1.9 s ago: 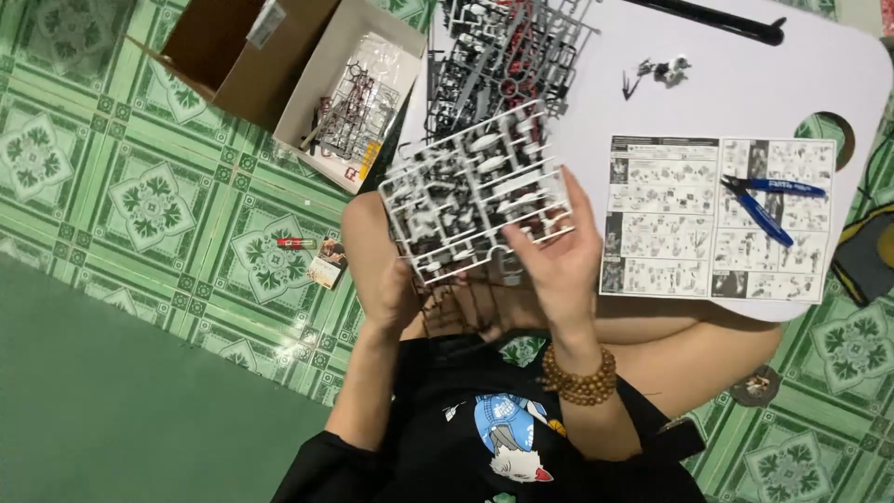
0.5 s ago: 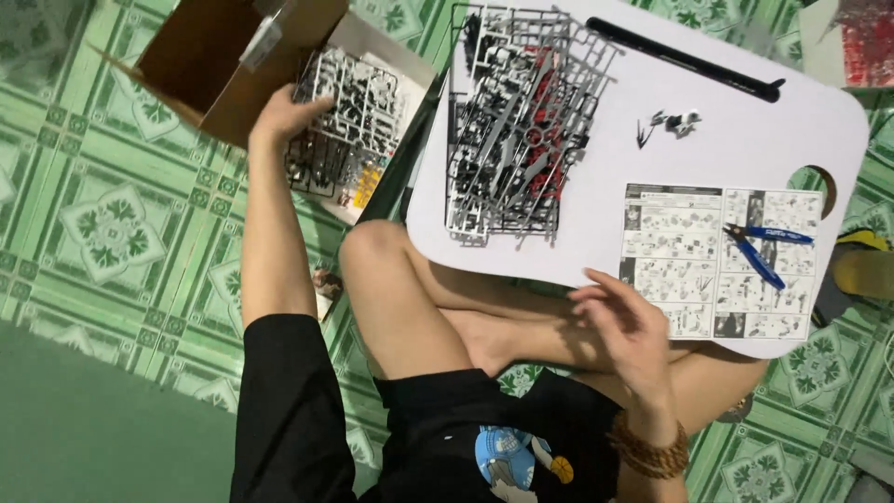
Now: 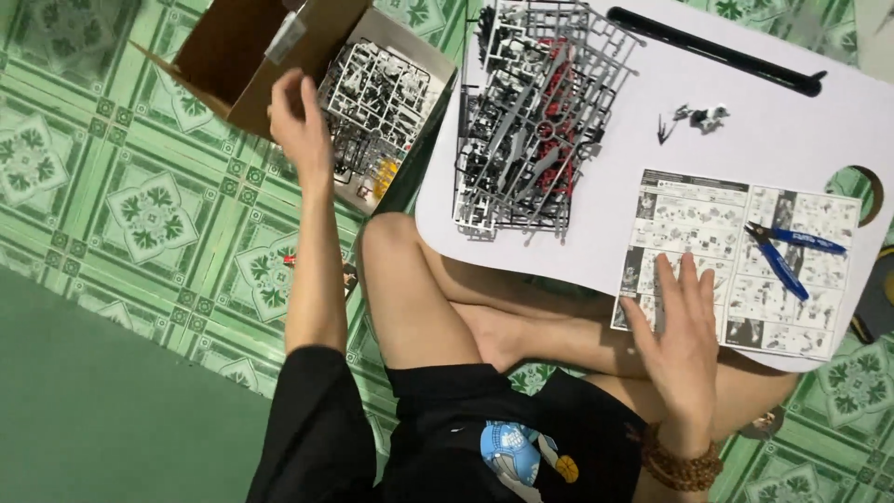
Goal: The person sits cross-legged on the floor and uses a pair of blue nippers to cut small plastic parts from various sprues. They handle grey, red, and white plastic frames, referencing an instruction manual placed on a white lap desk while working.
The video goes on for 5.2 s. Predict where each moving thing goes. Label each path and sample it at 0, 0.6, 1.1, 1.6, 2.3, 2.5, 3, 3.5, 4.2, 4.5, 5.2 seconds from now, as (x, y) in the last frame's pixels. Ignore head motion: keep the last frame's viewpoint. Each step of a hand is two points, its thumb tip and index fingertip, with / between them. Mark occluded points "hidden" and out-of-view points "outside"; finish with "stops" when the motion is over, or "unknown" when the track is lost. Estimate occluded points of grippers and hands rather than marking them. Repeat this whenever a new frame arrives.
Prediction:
large grey sprue: (548, 112) (526, 120) (551, 110) (667, 237) (664, 236) (692, 248) (666, 251) (655, 317) (630, 347) (575, 331) (544, 287)
instruction manual sheet: (738, 265) (720, 261) (730, 274) (728, 260) stops
left hand: (309, 83)/(303, 71) (474, 206)/(454, 199) (449, 214)/(452, 216) (537, 313)/(552, 316) unknown
right hand: (622, 300)/(662, 258) (603, 285)/(649, 246) (618, 291)/(655, 248) (668, 319)/(649, 281) (682, 327)/(652, 310) (709, 336)/(667, 325) (708, 353)/(692, 340) (743, 411)/(713, 390) (714, 394)/(676, 360) (734, 331)/(721, 287) (729, 270)/(777, 243)

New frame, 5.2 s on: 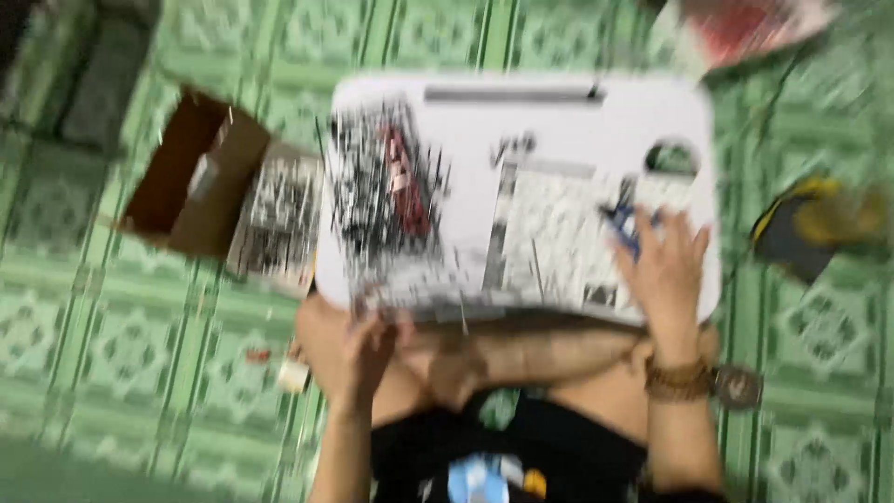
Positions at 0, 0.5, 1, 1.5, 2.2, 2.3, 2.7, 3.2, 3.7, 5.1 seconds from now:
large grey sprue: (440, 296) (364, 243) (372, 227) (363, 228) (368, 231) (369, 231) (369, 232) (270, 236) (212, 231) (288, 201)
blue nippers: (629, 224) (624, 203) (616, 208) (630, 198) (625, 132) (620, 132) (619, 136) (617, 135) (640, 124) (636, 149)
left hand: (386, 306)/(377, 281) (299, 308)/(293, 279) (310, 296)/(300, 267) (306, 299)/(296, 275) (323, 314)/(332, 293) (324, 313)/(334, 292) (321, 313)/(326, 293) (245, 331)/(260, 312) (211, 305)/(208, 292) (418, 209)/(392, 177)
right hand: (607, 239)/(637, 204) (621, 219)/(641, 190) (611, 226)/(631, 194) (630, 208)/(643, 184) (624, 138)/(625, 125) (619, 139)/(622, 128) (620, 140)/(622, 130) (634, 139)/(629, 128) (683, 129)/(663, 115) (637, 151)/(651, 130)

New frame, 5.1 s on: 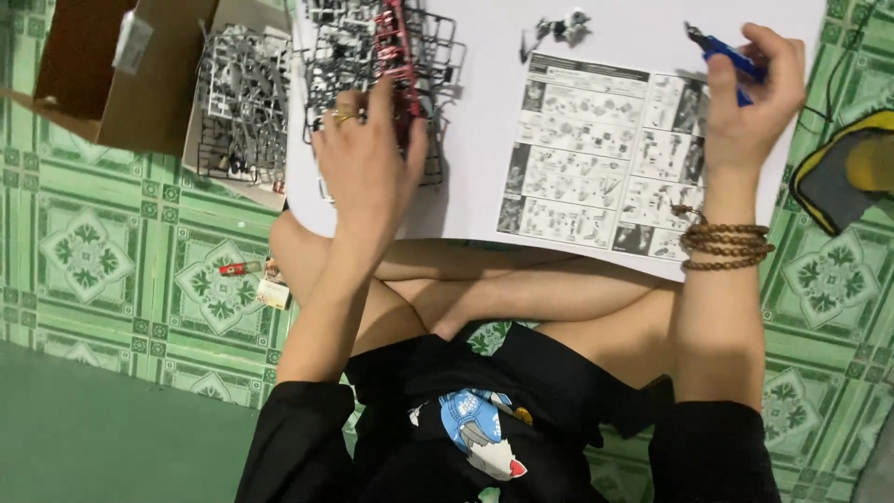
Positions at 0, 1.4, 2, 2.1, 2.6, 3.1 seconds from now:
narrow red sprue: (398, 59) (495, 198) (556, 212) (559, 216) (571, 222) (572, 219)
blue nippers: (726, 59) (734, 66) (731, 80) (728, 80) (713, 84) (698, 87)
left hand: (416, 121)/(382, 74) (446, 241)/(451, 202) (496, 191)/(512, 179) (499, 192)/(518, 181) (513, 199)/(525, 181) (514, 197)/(526, 181)
right hand: (713, 60)/(736, 29) (709, 49)/(722, 45) (699, 55)/(714, 55) (696, 50)/(712, 58) (679, 55)/(702, 69) (672, 68)/(701, 78)

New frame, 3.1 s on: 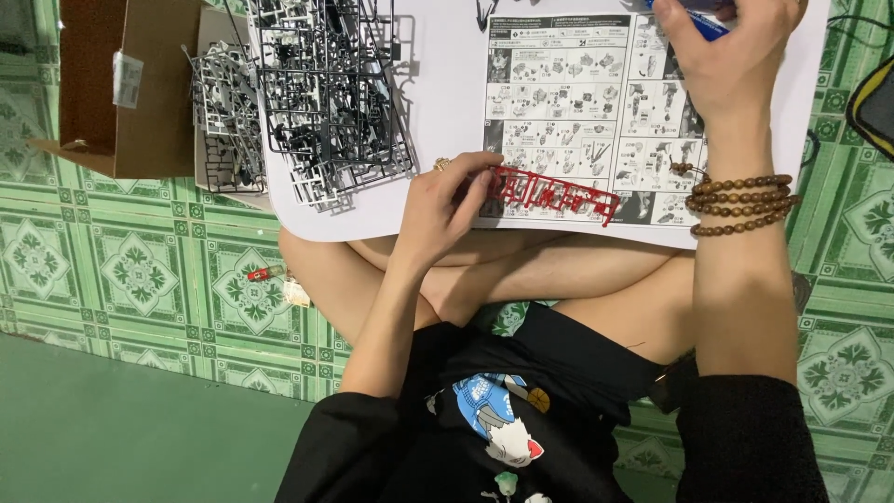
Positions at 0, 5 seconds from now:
left hand: (486, 178)/(497, 159) (439, 205)/(466, 204)

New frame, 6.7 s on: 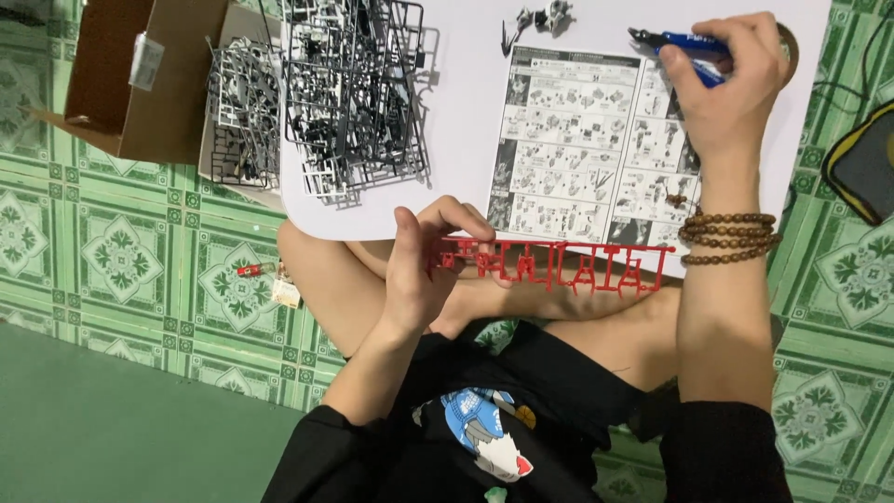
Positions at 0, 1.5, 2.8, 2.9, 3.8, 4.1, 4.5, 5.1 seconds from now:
narrow red sprue: (556, 263) (435, 250) (246, 164) stops
black sprue: (356, 91) (356, 91) (356, 91) (356, 91) (493, 211) (476, 197) (233, 129) (253, 122)
blue nippers: (689, 52) (707, 41) (704, 39) (702, 42) (698, 49) (696, 48) (704, 37) (710, 35)
left hand: (398, 215)/(483, 240) (261, 234)/(335, 233) (353, 118)/(284, 81) (356, 123)/(289, 86) (432, 247)/(421, 181) (373, 224)/(363, 167) (170, 152)/(163, 142) (309, 70)/(289, 62)
right hand: (661, 45)/(691, 30) (699, 48)/(716, 28) (690, 40)/(712, 27) (688, 44)/(713, 27) (680, 52)/(706, 35) (683, 52)/(707, 35) (681, 37)/(714, 26) (689, 36)/(718, 24)

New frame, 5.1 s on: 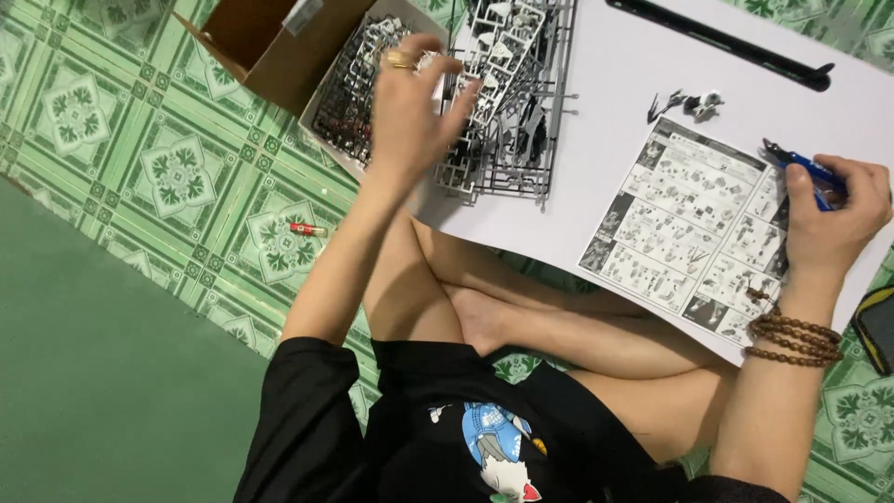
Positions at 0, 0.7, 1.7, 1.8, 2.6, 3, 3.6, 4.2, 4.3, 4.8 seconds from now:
narrow white sprue: (506, 59) (541, 67) (663, 226) (663, 227) (674, 238) (671, 240) (337, 84) (357, 98) stops
narrow white sprue: (464, 140) (464, 140) (464, 140) (464, 140) (464, 140) (464, 140) (464, 140) (464, 140) (464, 140) (500, 104)
blue nippers: (807, 170) (794, 176) (791, 176) (788, 176) (796, 175) (794, 175) (805, 166) (810, 165) (805, 169) (798, 173)
left hand: (471, 83)/(454, 70) (511, 96)/(521, 98) (615, 268)/(638, 245) (614, 266)/(636, 244) (616, 286)/(643, 258) (610, 288)/(636, 263) (310, 119)/(314, 103) (459, 146)/(421, 105) (460, 155)/(433, 119) (453, 168)/(462, 148)

